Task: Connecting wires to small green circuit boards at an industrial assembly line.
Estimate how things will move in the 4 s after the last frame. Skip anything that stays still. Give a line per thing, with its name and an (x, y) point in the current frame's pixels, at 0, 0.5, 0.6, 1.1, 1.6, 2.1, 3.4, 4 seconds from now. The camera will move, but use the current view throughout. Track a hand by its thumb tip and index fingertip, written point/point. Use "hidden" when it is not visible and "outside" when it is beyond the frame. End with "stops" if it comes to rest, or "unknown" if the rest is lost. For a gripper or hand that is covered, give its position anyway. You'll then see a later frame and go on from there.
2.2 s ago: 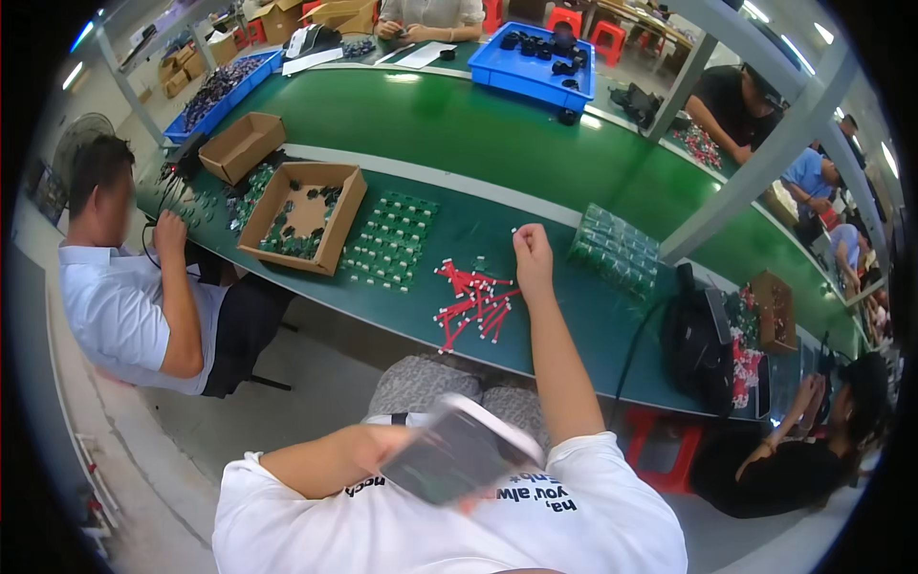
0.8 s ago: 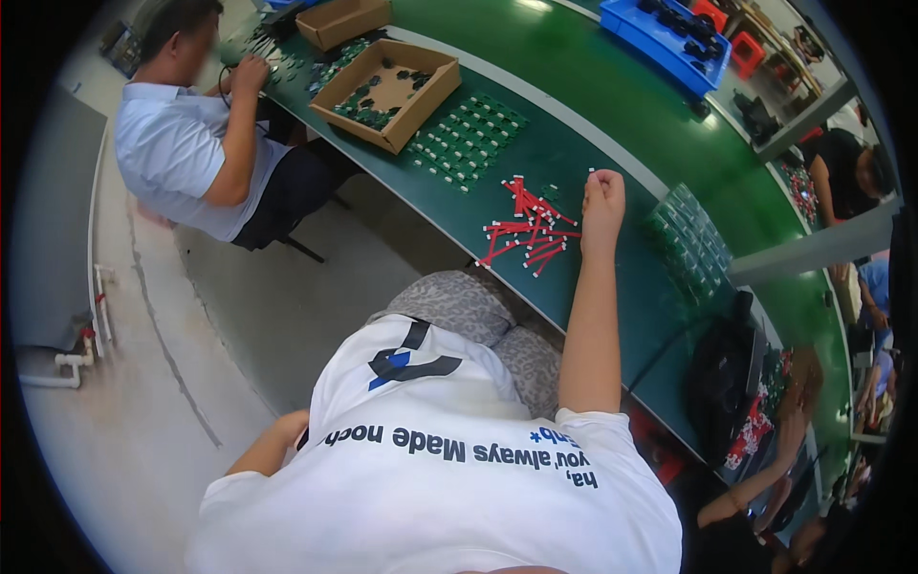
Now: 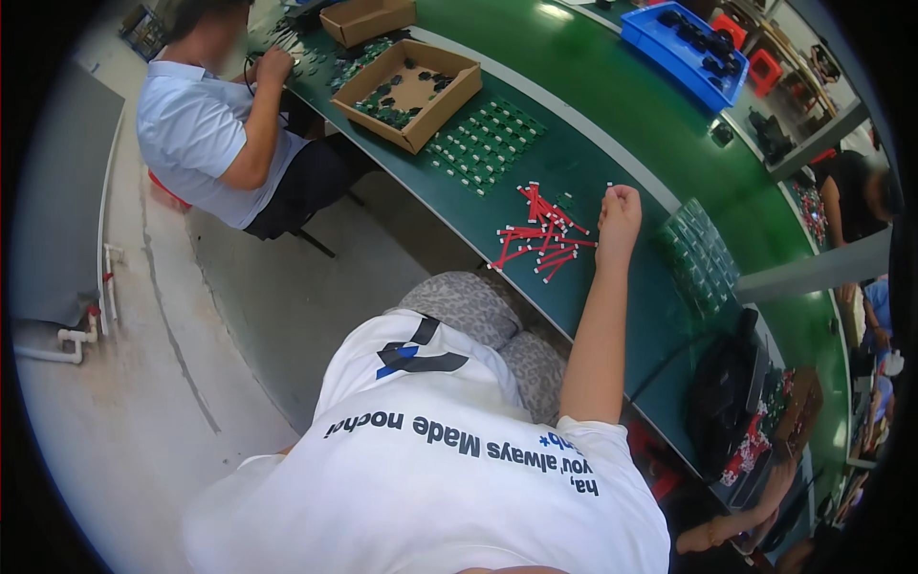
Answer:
small green circuit board: hidden hidden hidden hidden (492, 68) (607, 173) (605, 178) (605, 183)
left hand: (333, 419)/(334, 406) (333, 387)/(334, 375) (330, 367)/(331, 356) (419, 66)/(408, 61) (486, 69)/(494, 66) (607, 173)/(615, 174) (605, 176)/(609, 179) (606, 185)/(607, 186)

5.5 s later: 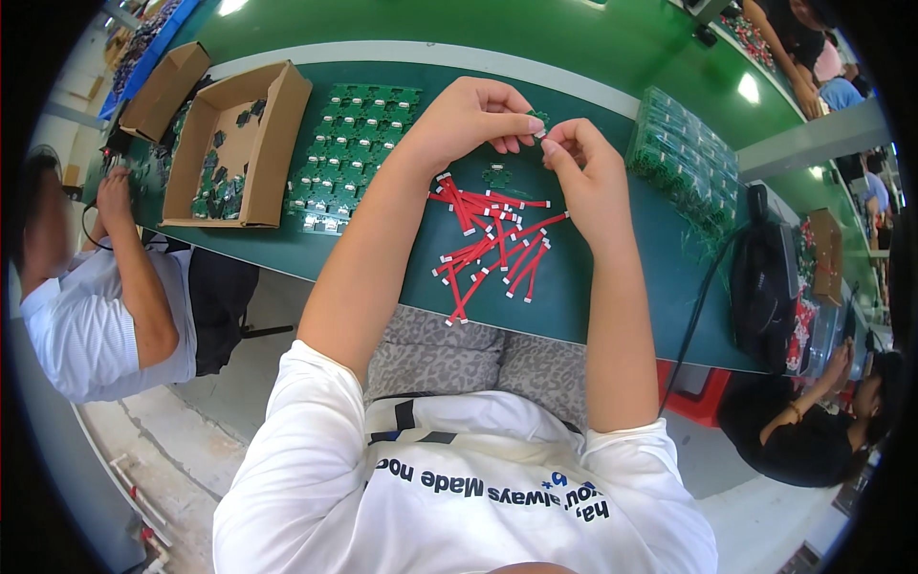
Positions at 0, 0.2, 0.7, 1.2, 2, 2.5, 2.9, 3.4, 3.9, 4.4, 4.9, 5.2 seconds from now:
small green circuit board: (536, 123) (558, 111) hidden hidden hidden hidden hidden hidden hidden hidden hidden hidden
red wire with white connectors: (544, 136) (571, 126) hidden hidden hidden hidden hidden hidden hidden hidden hidden hidden
small green circuit board: (496, 175) (496, 175) (504, 180) (520, 170) (529, 126) (505, 91) (497, 102) (512, 104) (516, 110) (528, 108) (535, 119) (536, 125)
left hand: (535, 125)/(532, 127) (521, 112)/(505, 129) (477, 189)/(477, 164) (489, 169)/(490, 155) (516, 136)/(522, 125) (505, 100)/(507, 90) (489, 109)/(498, 95) (495, 109)/(502, 94) (497, 111)/(505, 100) (511, 111)/(526, 90) (526, 122)/(536, 109) (531, 128)/(539, 113)
right hand: (549, 144)/(552, 143) (574, 134)/(582, 133) (822, 288)/(821, 292) (827, 275)/(829, 278) (538, 137)/(540, 133) (530, 165)/(540, 159) (497, 188)/(504, 181) (495, 177)/(501, 173) (536, 126)/(543, 122) (543, 127)/(548, 121) (543, 135)/(548, 137) (545, 137)/(550, 140)

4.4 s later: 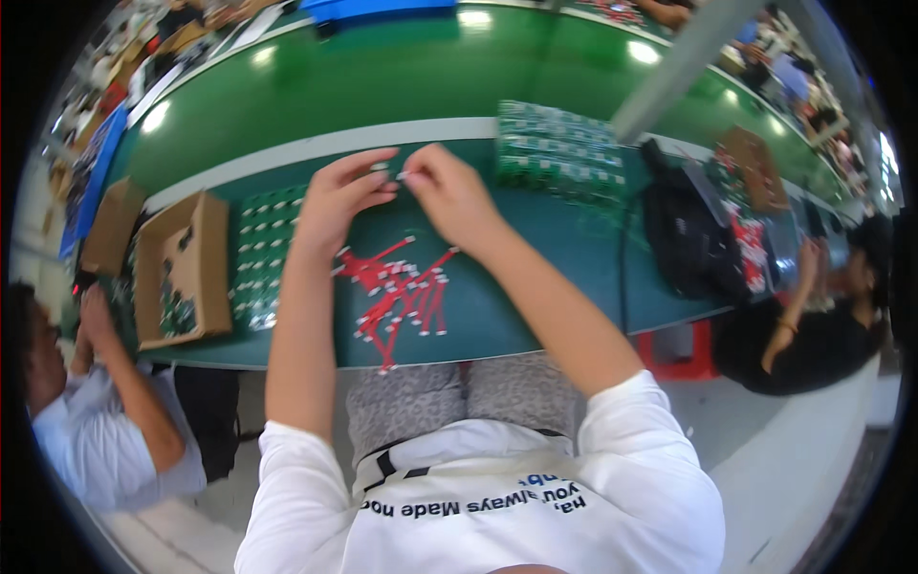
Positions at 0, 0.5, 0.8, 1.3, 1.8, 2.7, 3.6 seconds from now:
small green circuit board: (384, 172) (397, 179) (400, 183) (401, 183) (404, 188) (402, 191) hidden
red wire with white connectors: (403, 175) (410, 183) (413, 186) (413, 187) (416, 191) (415, 195) (739, 241)
left hand: (382, 176)/(391, 152) (395, 182)/(402, 166) (399, 185)/(406, 168) (399, 187)/(407, 169) (404, 189)/(409, 173) (402, 192)/(403, 182) (392, 215)/(416, 193)
right hand: (413, 180)/(415, 172) (416, 186)/(421, 186) (418, 187)/(424, 187) (418, 188)/(422, 190) (420, 192)/(426, 194) (417, 196)/(421, 198) (723, 202)/(731, 197)

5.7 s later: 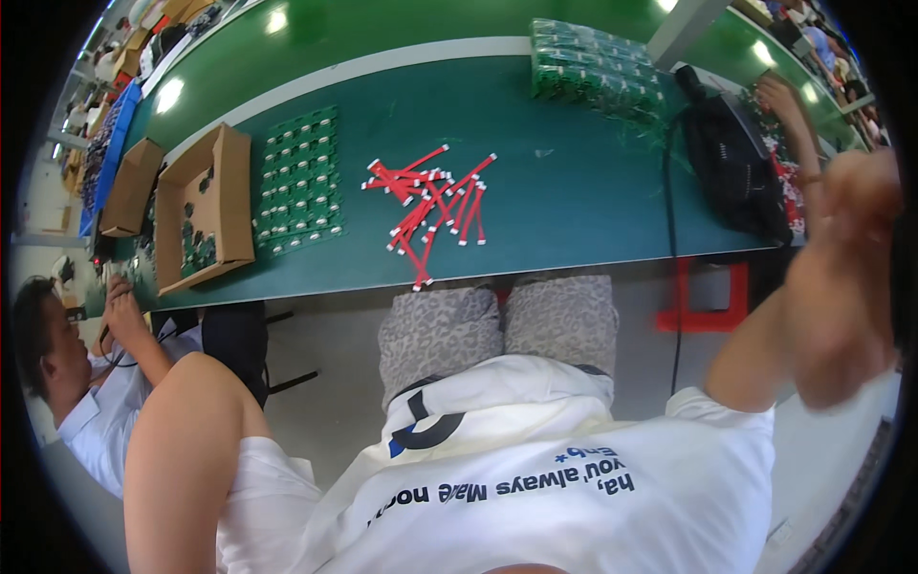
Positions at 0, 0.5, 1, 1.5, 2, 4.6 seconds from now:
right hand: (823, 213)/(816, 171) (846, 248)/(851, 226) unknown

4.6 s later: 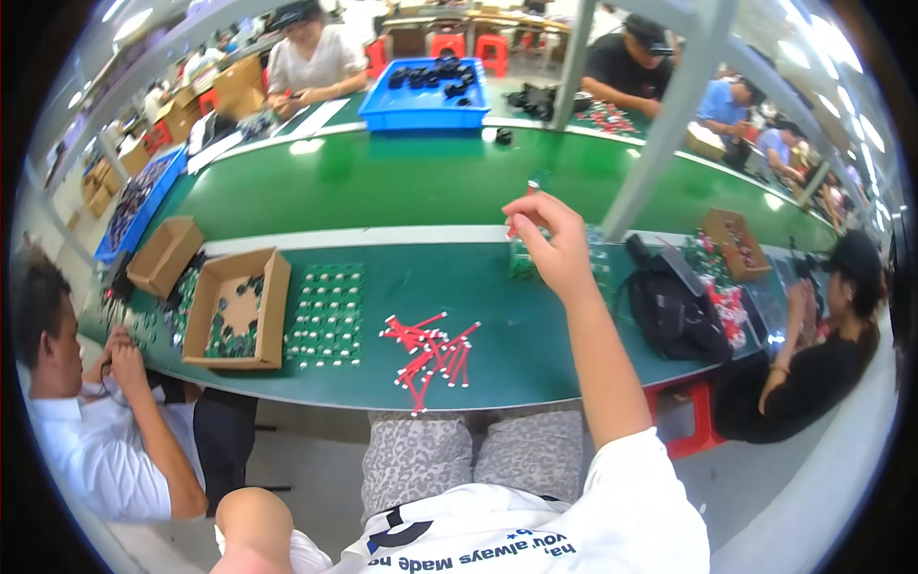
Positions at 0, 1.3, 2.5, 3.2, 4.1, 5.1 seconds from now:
small green circuit board: (538, 181) (476, 266) hidden hidden hidden hidden
red wire with white connectors: (522, 205) (468, 286) stops
small green circuit board: hidden (248, 291) (427, 249) (434, 256) stops
left hand: outside (238, 297)/(238, 292) (425, 252)/(428, 239) (435, 259)/(437, 248) stops
right hand: (522, 220)/(511, 217) (398, 332)/(403, 326) (448, 258)/(450, 258) stops

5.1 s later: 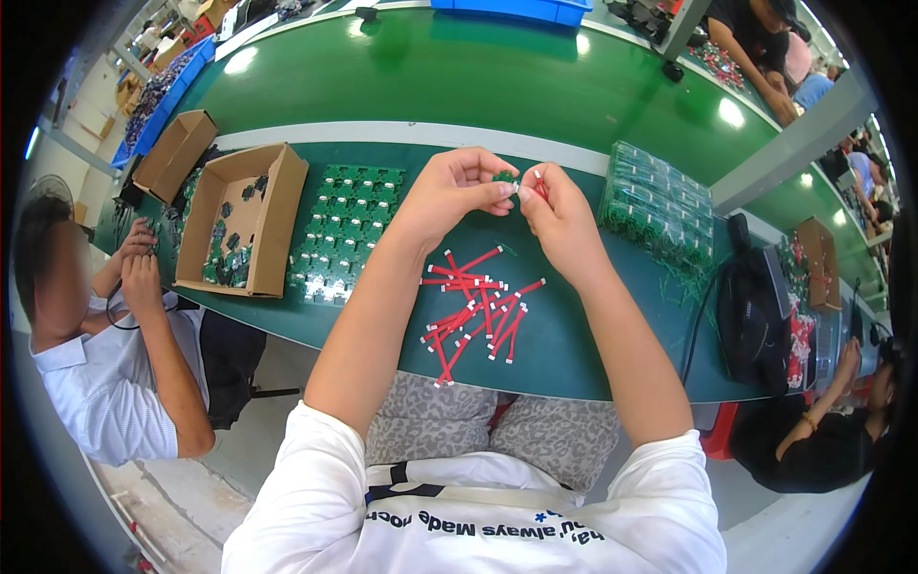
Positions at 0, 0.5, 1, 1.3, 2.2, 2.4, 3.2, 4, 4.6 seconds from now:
small green circuit board: hidden hidden hidden hidden (525, 172) (725, 142) hidden hidden hidden
red wire with white connectors: (556, 251) (556, 251) (556, 251) (559, 259) (605, 196) hidden hidden hidden hidden
small green circuit board: (505, 181) (550, 206) (523, 223) (515, 219) (543, 197) (549, 192) (549, 192) hidden hidden
red wire with white connectors: (538, 188) (577, 223) (548, 229) (541, 228) (567, 219) (574, 217) (574, 217) hidden hidden
red wire with white connectors: hidden (627, 139) (554, 186) (547, 202) hidden hidden (727, 158) (540, 186) (540, 187)
left hand: (509, 187)/(512, 174) (537, 214)/(551, 190) (520, 213)/(523, 188) (519, 229)/(524, 210) (499, 173)/(500, 165) (491, 163)/(494, 156) (254, 154)/(269, 134) (261, 242)/(245, 216) (265, 250)/(269, 220)
right hand: (521, 190)/(523, 192) (616, 138)/(596, 142) (553, 193)/(566, 187) (564, 209)/(569, 205) (568, 188)/(573, 190) (732, 169)/(723, 168) (732, 168)/(724, 162) (547, 190)/(547, 189) (544, 190)/(546, 191)

